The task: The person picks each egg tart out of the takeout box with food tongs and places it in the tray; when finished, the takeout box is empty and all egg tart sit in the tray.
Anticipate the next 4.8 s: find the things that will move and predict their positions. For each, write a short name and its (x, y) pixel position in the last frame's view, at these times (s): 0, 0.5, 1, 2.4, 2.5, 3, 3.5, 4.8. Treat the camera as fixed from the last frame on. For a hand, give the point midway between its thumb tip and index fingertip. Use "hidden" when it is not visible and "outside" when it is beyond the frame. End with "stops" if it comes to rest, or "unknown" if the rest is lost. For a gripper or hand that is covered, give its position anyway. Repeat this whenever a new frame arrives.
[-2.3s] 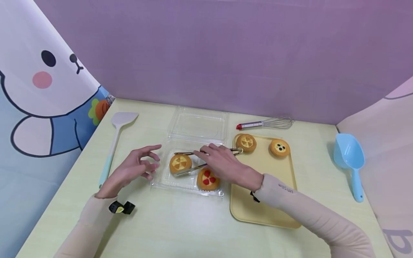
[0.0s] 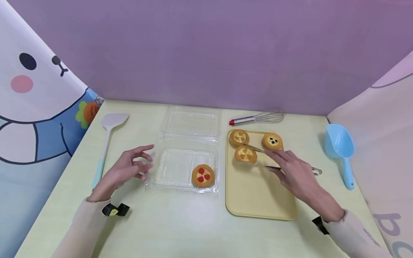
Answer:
metal food tongs: (277, 161) (271, 169) (270, 169) (252, 158) (247, 159) (231, 163) (225, 156) (217, 155)
egg tart with yellow fruit pieces: (246, 156) (241, 165) (240, 165) (238, 164) (238, 164) hidden hidden hidden
egg tart with red strawberry pieces: (203, 176) (203, 176) (203, 176) (203, 176) (203, 176) (203, 176) (198, 166) (191, 161)
right hand: (265, 161) (261, 169) (260, 169) (241, 160) (235, 161) (222, 166) (216, 158) (207, 158)

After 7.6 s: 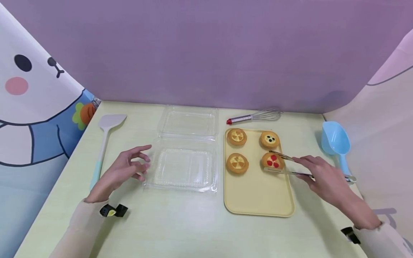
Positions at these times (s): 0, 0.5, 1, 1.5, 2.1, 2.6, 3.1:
metal food tongs: (306, 169) (307, 170) (307, 170) (312, 170) (319, 163) (320, 163) (313, 162)
right hand: (293, 168) (294, 169) (294, 169) (300, 170) (312, 159) (316, 158) (308, 158)

